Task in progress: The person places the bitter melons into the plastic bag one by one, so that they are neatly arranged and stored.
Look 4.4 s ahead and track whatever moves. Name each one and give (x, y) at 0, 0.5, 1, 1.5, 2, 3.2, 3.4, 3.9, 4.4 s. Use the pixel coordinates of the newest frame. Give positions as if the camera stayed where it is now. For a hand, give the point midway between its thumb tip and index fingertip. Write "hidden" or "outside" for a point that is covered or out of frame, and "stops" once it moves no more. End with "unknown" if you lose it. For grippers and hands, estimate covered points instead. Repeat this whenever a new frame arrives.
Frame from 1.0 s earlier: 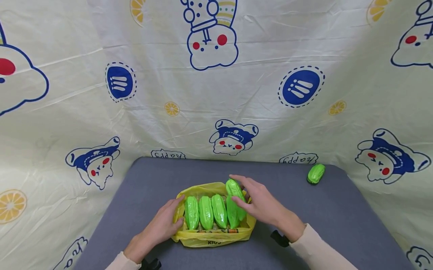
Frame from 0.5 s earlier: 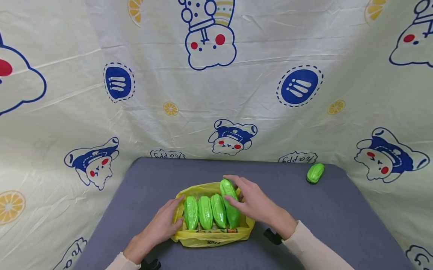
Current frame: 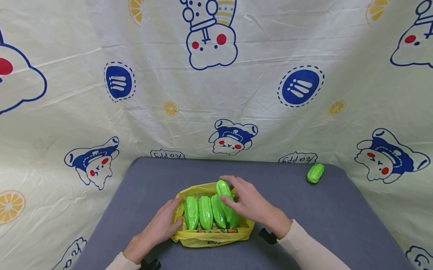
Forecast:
green bitter melon: (225, 200) (220, 202) (218, 204) (215, 208) (212, 210) stops
right hand: (228, 186) (223, 188) (221, 191) (218, 193) (218, 195) (224, 195) (225, 195) (232, 192) (243, 185)

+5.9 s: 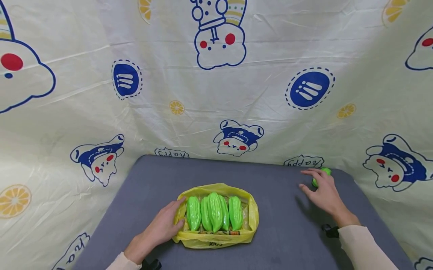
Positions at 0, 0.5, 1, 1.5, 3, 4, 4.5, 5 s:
green bitter melon: (321, 177) (321, 178) (319, 179) (311, 182) (305, 182) (300, 189) (297, 194) (291, 199)
right hand: (306, 178) (319, 177) (317, 180) (314, 182) (308, 182) (300, 187) (295, 190) (289, 193)

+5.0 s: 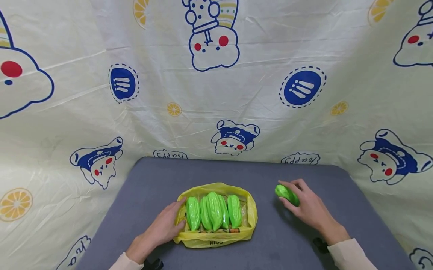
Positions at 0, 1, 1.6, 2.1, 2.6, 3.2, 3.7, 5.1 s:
green bitter melon: (287, 195) (274, 201) (269, 204) (263, 204) (255, 206) (245, 206) (239, 205) (229, 208)
right hand: (286, 190) (272, 193) (265, 192) (259, 190) (251, 191) (242, 188) (237, 188) (234, 191)

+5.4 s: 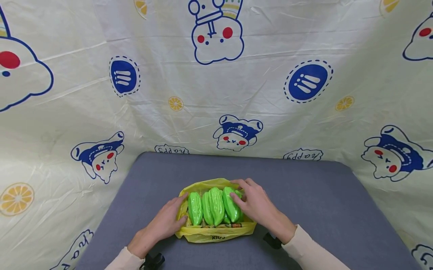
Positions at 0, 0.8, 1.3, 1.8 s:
right hand: (237, 188) (241, 186) (248, 186) (261, 187)

